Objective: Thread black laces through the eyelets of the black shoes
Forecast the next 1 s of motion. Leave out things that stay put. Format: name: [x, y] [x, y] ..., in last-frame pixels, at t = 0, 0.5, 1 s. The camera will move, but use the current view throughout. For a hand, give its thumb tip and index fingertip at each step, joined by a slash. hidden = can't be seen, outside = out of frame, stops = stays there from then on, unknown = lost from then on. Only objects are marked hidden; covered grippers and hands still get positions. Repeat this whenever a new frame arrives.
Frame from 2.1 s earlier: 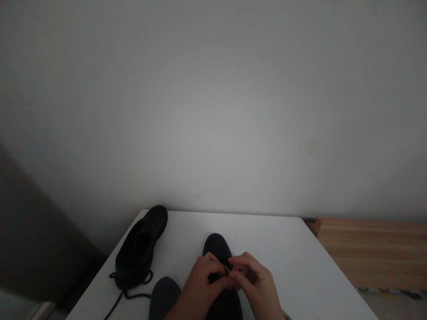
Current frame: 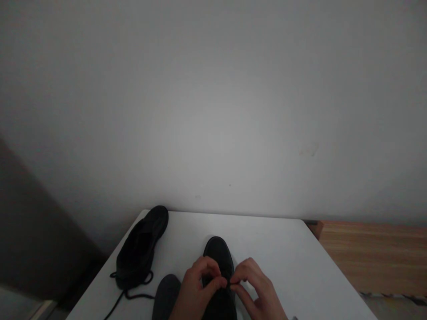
left hand: [222, 279]/[221, 276] [224, 282]/[225, 287] [218, 284]/[221, 288]
right hand: [233, 282]/[232, 287] [224, 282]/[223, 281] [232, 286]/[229, 293]

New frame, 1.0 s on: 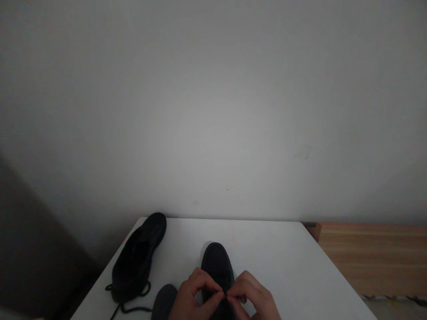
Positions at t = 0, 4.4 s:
black shoe: [218, 281] [229, 283]
black shoelace: [225, 294] [262, 245]
left hand: [218, 294]/[220, 299] [210, 314]/[213, 284]
right hand: [231, 296]/[228, 303] [249, 300]/[242, 265]

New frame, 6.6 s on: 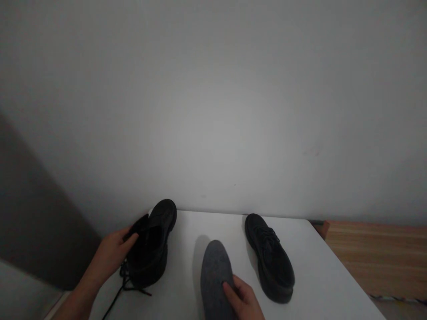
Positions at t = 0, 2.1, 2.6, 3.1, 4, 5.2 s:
black shoe: hidden [227, 271] [230, 273] [225, 275] [228, 273] [233, 280]
gray insole: [218, 281] hidden [242, 283] hidden hidden hidden

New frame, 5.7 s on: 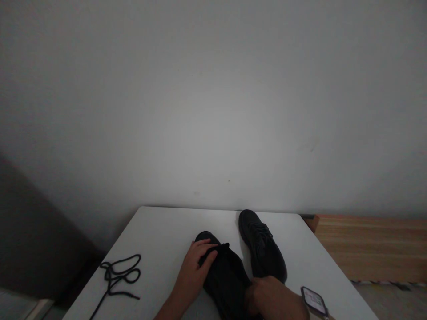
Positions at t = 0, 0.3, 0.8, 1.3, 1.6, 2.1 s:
left hand: [214, 252]/[218, 246] [214, 247]/[218, 243] [216, 250]/[221, 248] [209, 288]/[223, 263] [210, 280]/[225, 273] [216, 279]/[224, 267]
right hand: [260, 306]/[251, 315] [253, 318]/outside [247, 312]/[232, 309] [242, 294]/[231, 281] [237, 282]/[225, 271] [231, 283]/[230, 254]

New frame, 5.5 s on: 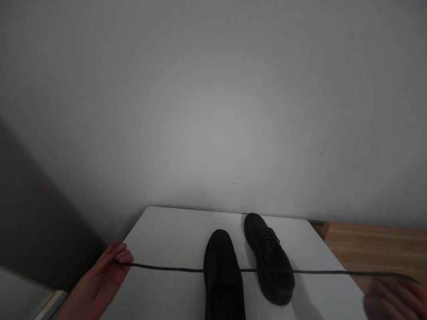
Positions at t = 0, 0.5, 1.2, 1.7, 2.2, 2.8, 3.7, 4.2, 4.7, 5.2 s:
black shoe: [223, 276] [223, 276] [223, 276] [225, 271] [220, 276] [220, 278] [216, 280] stops
black shoelace: [247, 270] [238, 243] [231, 240] [227, 232] [221, 230] [221, 230] [220, 233] [216, 236] stops
left hand: [122, 252]/[116, 244] [118, 216]/[121, 214] [189, 246]/[192, 255] [234, 257]/[230, 264] [221, 278]/[227, 282] [222, 280]/[230, 278] [202, 254]/[202, 262] [194, 266]/[204, 245] [194, 276]/[200, 281] [196, 275]/[200, 281]

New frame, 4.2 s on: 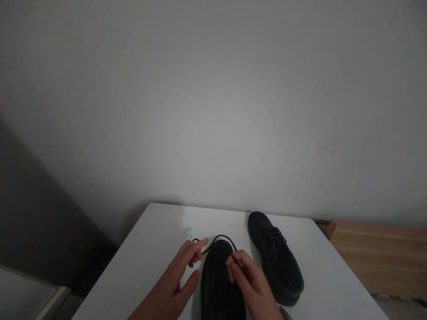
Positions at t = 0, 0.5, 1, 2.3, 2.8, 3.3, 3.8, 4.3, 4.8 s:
black shoe: [221, 282] [217, 278] [219, 280] [218, 282] [219, 283] [221, 284] [221, 284] [223, 288] outside
black shoelace: [222, 236] [217, 235] [217, 236] [218, 236] [219, 236] [220, 235] [235, 250] [240, 262] [251, 292]
left hand: [200, 268]/[210, 246] [198, 276]/[204, 281] [200, 275]/[205, 280] [201, 274]/[209, 274] [209, 274]/[210, 279] [193, 276]/[202, 272] [203, 231]/[204, 236] [212, 256]/[222, 261] outside
right hand: [229, 262]/[224, 269] [213, 288]/[218, 285] [221, 294]/[217, 287] [223, 278]/[210, 275] [221, 278]/[212, 277] [232, 269]/[223, 275] [253, 272]/[247, 284] unknown

